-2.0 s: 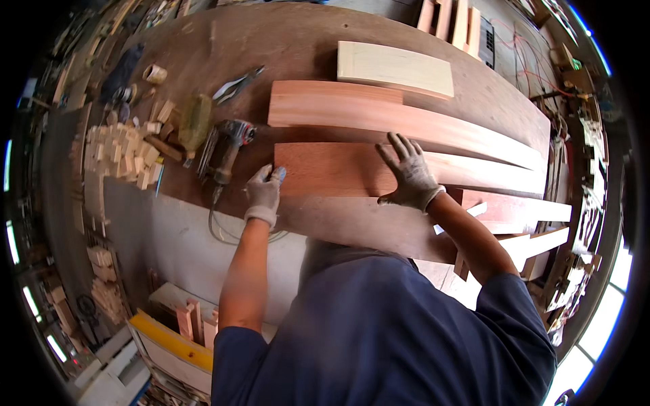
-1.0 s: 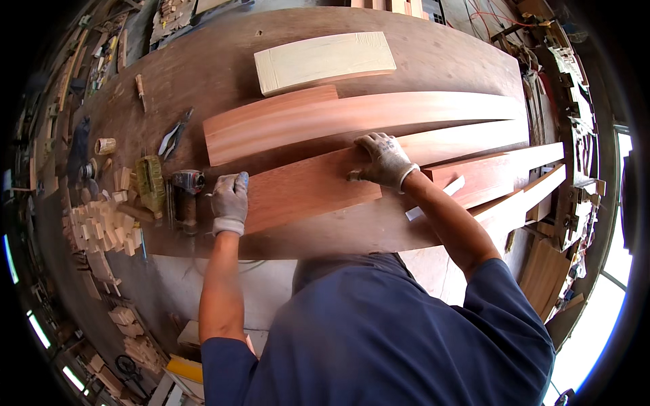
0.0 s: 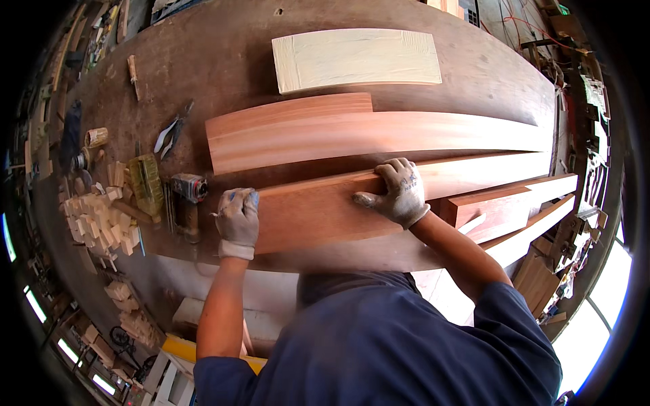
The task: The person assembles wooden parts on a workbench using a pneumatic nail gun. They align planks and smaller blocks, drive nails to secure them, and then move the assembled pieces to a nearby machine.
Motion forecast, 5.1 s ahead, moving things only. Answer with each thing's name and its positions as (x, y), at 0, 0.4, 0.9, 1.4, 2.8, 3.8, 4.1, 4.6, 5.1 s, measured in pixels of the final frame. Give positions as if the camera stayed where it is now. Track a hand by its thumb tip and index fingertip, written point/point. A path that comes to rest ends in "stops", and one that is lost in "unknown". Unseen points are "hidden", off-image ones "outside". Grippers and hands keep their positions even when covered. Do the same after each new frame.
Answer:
short reddish-brown wooden board: (323, 210) (324, 201) (319, 204) (305, 243) (259, 262) (192, 309) (192, 309) (192, 309) (284, 231)
pneumatic nail gun: (184, 203) (184, 203) (184, 203) (184, 203) (184, 203) (184, 203) (184, 205) (201, 214) (175, 219)
thin white stick (pencil or cigarette): (215, 214) (216, 218) (217, 218) (222, 202) hidden hidden hidden hidden hidden
left hand: (249, 195)/(250, 191) (249, 200)/(251, 192) (248, 201)/(252, 193) (258, 184)/(256, 186) (254, 209)/(241, 198) (276, 194)/(261, 187) (229, 193)/(215, 189) (222, 232)/(202, 223) (310, 181)/(293, 165)
right hand: (359, 198)/(378, 173) (360, 200)/(380, 173) (359, 200)/(380, 173) (363, 187)/(385, 170) (378, 178)/(390, 164) (241, 169)/(242, 156) (194, 178)/(201, 170) (200, 213)/(210, 211) (211, 186)/(224, 153)

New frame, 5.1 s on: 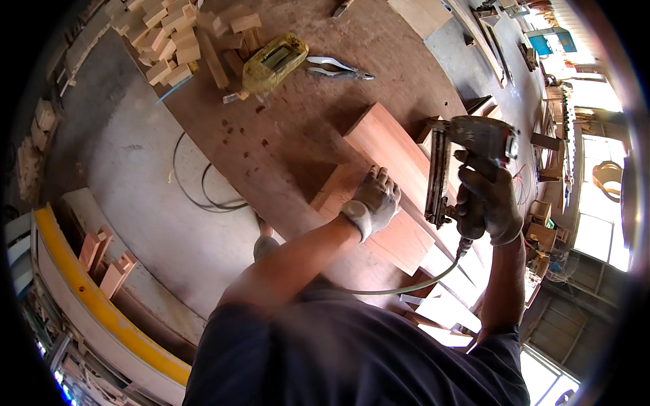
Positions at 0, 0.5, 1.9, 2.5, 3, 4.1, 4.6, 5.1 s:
pneumatic nail gun: (470, 167) (378, 146) (353, 138) (354, 138) (356, 139) (338, 150) stops
left hand: (396, 205)/(390, 186) (411, 197)/(413, 185) (404, 212)/(386, 194) (403, 210)/(386, 193) (403, 211)/(386, 195) (408, 212)/(394, 187) stops
right hand: (464, 171)/(458, 161) (377, 164)/(384, 156) (364, 149)/(374, 146) (366, 149)/(375, 147) (369, 148)/(377, 146) (347, 164)/(361, 161) (348, 165)/(361, 163) (353, 165)/(362, 163)

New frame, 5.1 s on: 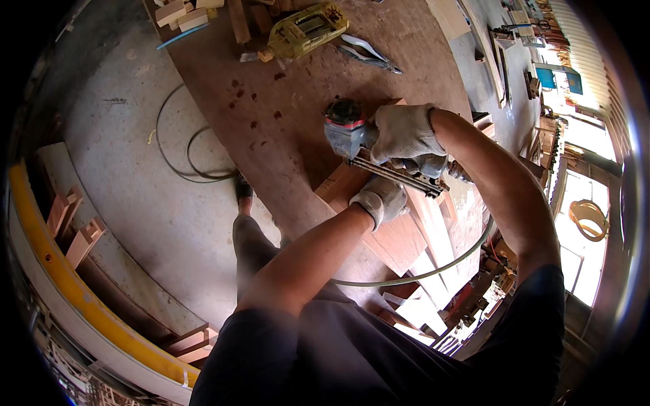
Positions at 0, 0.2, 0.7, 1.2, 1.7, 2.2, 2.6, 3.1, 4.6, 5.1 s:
short reddish-brown wooden board: (382, 225) (383, 225) (381, 228) (380, 228) (380, 229) (380, 230) (379, 232) (381, 233) (373, 216) (357, 212)
pneumatic nail gun: (370, 144) (372, 137) (357, 157) (357, 158) (357, 160) (350, 166) (348, 170) (349, 172) (412, 304) (395, 296)
left hand: (407, 210)/(398, 182) (406, 208)/(407, 176) (392, 223)/(398, 193) (392, 224)/(398, 193) unknown
right hand: (378, 159)/(386, 158) (376, 154)/(384, 155) (360, 175)/(361, 167) (357, 175)/(359, 166) (360, 177)/(364, 172) (357, 181)/(357, 174) (353, 188)/(352, 177) (357, 189)/(361, 184) (404, 314)/(399, 312) (388, 309)/(384, 305)

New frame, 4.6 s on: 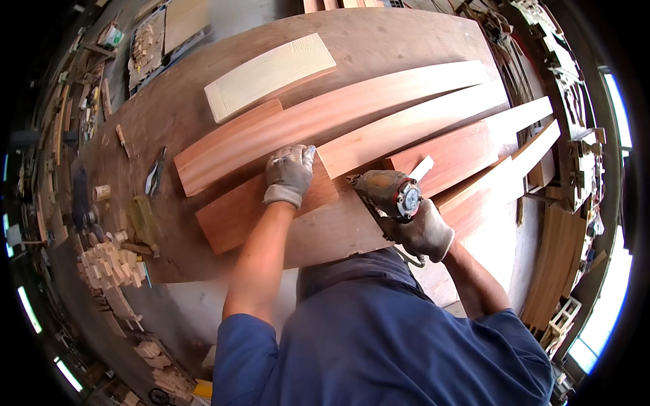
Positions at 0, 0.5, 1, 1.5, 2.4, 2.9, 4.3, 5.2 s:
short reddish-brown wooden board: (262, 205) (239, 229) (236, 233) stops
pneumatic nail gun: (388, 198) (363, 214) (345, 198) (343, 198) (333, 188) (325, 184) (331, 191) (329, 198)
long pale wooden plank: (416, 122) (394, 144) stops
left hand: (311, 149)/(304, 151) (279, 184)/(274, 184) (278, 184)/(276, 175) stops
right hand: (385, 223)/(389, 221) (365, 237)/(369, 232) (348, 211)/(349, 209) (346, 209)/(348, 205) (338, 203)/(342, 201) (326, 196)/(333, 197) (332, 203)/(337, 203) (332, 212)/(335, 206)

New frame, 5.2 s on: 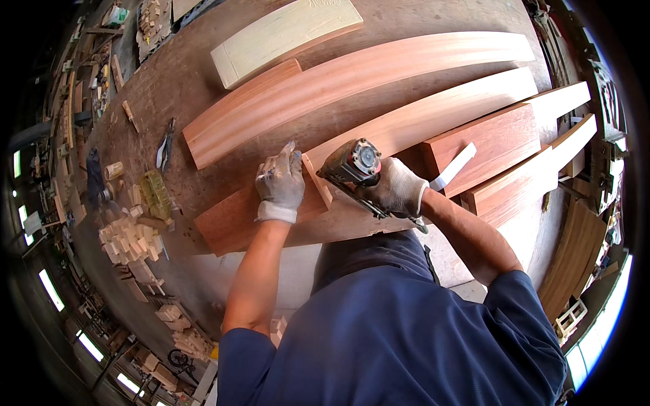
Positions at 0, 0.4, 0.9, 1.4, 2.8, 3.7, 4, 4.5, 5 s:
pneumatic nail gun: (354, 174) (364, 181) (356, 174) (368, 175) (218, 217) (278, 187) (284, 191) (285, 187) (287, 183)
left hand: (297, 155)/(292, 145) (297, 154)/(293, 144) (297, 154)/(293, 145) (298, 152)/(293, 144) (236, 266)/(221, 265) (175, 225)/(172, 221) (160, 192)/(158, 190) (173, 170)/(178, 170) (165, 180)/(168, 178)
right hand: (357, 190)/(360, 182) (365, 199)/(367, 193) (356, 191)/(366, 193) (368, 193)/(367, 183) (218, 207)/(220, 198) (279, 174)/(287, 175) (285, 179)/(292, 180) (297, 174)/(297, 182) (299, 173)/(298, 174)

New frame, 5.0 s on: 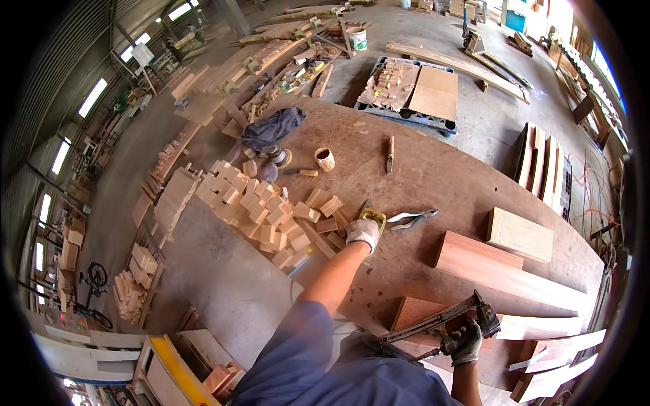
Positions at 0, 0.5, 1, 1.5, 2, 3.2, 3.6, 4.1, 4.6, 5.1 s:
pneumatic nail gun: (457, 321) (458, 320) (458, 319) (458, 320) (461, 319) (510, 362) (508, 364) (509, 361) (509, 359) (518, 358)
silver strip of nails: hidden hidden hidden (371, 202) (398, 223) (502, 344) (502, 346) hidden hidden hidden
left hand: (372, 230)/(370, 230) (374, 227)/(370, 221) (378, 222)/(376, 221) (366, 208)/(362, 208) (396, 226)/(394, 218) (500, 341)/(501, 339) (501, 345)/(499, 344) (503, 345)/(498, 337) (509, 334)/(499, 334) (461, 353)/(464, 351)
right hand: (472, 321)/(469, 321) (473, 321)/(471, 320) (474, 321)/(470, 319) (474, 320)/(471, 319) (475, 317)/(472, 317) (514, 359)/(508, 358) (511, 362)/(505, 359) (513, 363)/(508, 363) (514, 360)/(509, 362) (525, 356)/(520, 356)

